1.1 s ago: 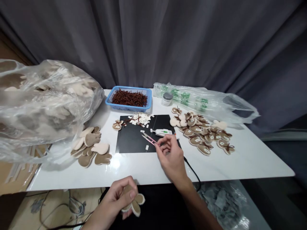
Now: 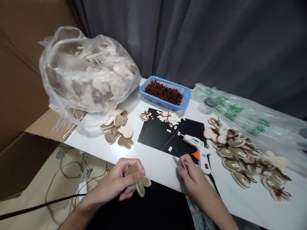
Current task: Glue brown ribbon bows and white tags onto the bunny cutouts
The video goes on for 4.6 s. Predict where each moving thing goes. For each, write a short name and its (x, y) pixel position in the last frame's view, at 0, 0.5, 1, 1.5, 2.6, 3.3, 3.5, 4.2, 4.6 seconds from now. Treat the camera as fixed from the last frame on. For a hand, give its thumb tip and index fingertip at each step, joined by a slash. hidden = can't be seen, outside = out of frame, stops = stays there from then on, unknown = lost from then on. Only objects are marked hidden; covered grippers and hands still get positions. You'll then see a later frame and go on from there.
brown felt bunny cutout: (137, 179) (134, 179) (136, 180) (138, 179) (140, 179) (141, 174) (144, 164) (156, 156) (161, 156)
pink thread snips: (181, 164) (153, 176) (150, 176) (150, 175) (150, 175) (167, 153) (166, 149) (174, 146) (174, 146)
left hand: (147, 171)/(139, 180) (144, 173)/(137, 182) (146, 174)/(140, 184) (147, 172)/(140, 181) (149, 172)/(141, 181) (150, 166)/(144, 176) (151, 156)/(147, 165) (160, 146)/(158, 153) (156, 149)/(161, 150)
right hand: (177, 162)/(179, 168) (155, 169)/(154, 190) (155, 167)/(153, 191) (153, 168)/(153, 190) (152, 170)/(151, 190) (165, 152)/(167, 161) (165, 151)/(167, 153) (150, 158)/(145, 173) (152, 159)/(151, 176)

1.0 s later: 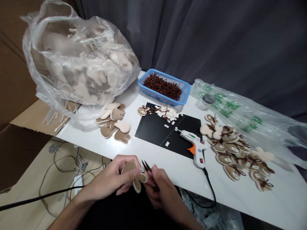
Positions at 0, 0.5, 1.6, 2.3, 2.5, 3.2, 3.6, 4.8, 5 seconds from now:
brown felt bunny cutout: (133, 175) (135, 174) (137, 174) (139, 169) (141, 159) (154, 151) (159, 151) (154, 148) (157, 144)
pink thread snips: (148, 171) (148, 171) (147, 170) (164, 148) (163, 145) (165, 137) stops
left hand: (144, 169)/(138, 179) (145, 167)/(137, 176) (147, 167)/(138, 176) (149, 161)/(141, 172) (149, 151)/(144, 160) (158, 141)/(156, 148) (154, 144)/(159, 145) (157, 148)/(157, 150) (155, 149)/(158, 145)
right hand: (153, 163)/(150, 185) (151, 164)/(150, 184) (150, 165)/(148, 184) (162, 147)/(164, 156) (162, 146)/(164, 148) (148, 154)/(143, 168) (150, 154)/(148, 171) (161, 152)/(161, 167) (159, 151)/(160, 150)

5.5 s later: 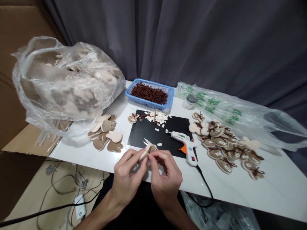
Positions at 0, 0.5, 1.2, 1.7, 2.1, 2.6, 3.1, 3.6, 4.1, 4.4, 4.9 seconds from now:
brown felt bunny cutout: (148, 152) (148, 152) (146, 151) (147, 151) (146, 154) (147, 151) (147, 152) (148, 153) (142, 155) stops
left hand: (145, 159)/(150, 149) (145, 159)/(151, 149) (143, 158)/(148, 147) (149, 157)/(151, 152) (149, 154)/(150, 153) (146, 151)/(143, 153) (147, 150)/(143, 156) (145, 151)/(141, 152) (137, 152)/(141, 152) (141, 160)/(148, 153) (137, 161)/(147, 154)
right hand: (154, 154)/(149, 158) (153, 154)/(149, 158) (149, 152)/(150, 152) (149, 153)/(148, 154) (151, 154)/(149, 156) (148, 154)/(149, 155) (149, 154)/(152, 157) (151, 154)/(151, 156) (163, 151)/(162, 156) (163, 154)/(161, 157) (169, 118)/(168, 120)

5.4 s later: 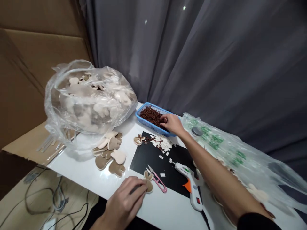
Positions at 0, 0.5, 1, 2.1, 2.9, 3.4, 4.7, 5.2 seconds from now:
brown felt bunny cutout: (148, 183) (146, 183) (146, 185) (150, 177) (151, 179) stops
white hot glue gun: (190, 179) (190, 179) (190, 179) (194, 175) (181, 188) (177, 190) stops
brown ribbon bow: hidden (158, 123) (174, 141) (175, 186) stops
left hand: (142, 192)/(150, 187) (142, 196)/(150, 193) (143, 199)/(149, 198) (146, 193)/(156, 185) (147, 196)/(153, 188) stops
right hand: (161, 124)/(159, 121) (155, 122)/(157, 122) (171, 139)/(175, 142) (194, 181)/(205, 174) (174, 198)/(192, 185) (175, 201)/(188, 185) (176, 200)/(185, 186) (178, 200)/(186, 186)

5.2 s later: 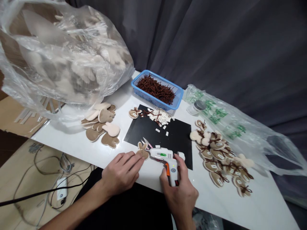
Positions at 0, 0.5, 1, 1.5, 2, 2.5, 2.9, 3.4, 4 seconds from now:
white hot glue gun: (168, 158) (169, 157) (169, 158) (175, 156) (182, 146) stops
brown ribbon bow: (166, 157) (166, 157) (166, 157) (166, 157) (166, 157) (165, 156) (162, 159) (149, 151) (143, 148)
right hand: (167, 167)/(176, 156) (169, 167)/(176, 155) (169, 167)/(176, 156) (164, 163)/(180, 153) (175, 150)/(188, 145) (170, 155)/(163, 153) (167, 158)/(165, 160) (153, 151)/(150, 153) (149, 147)/(144, 149)

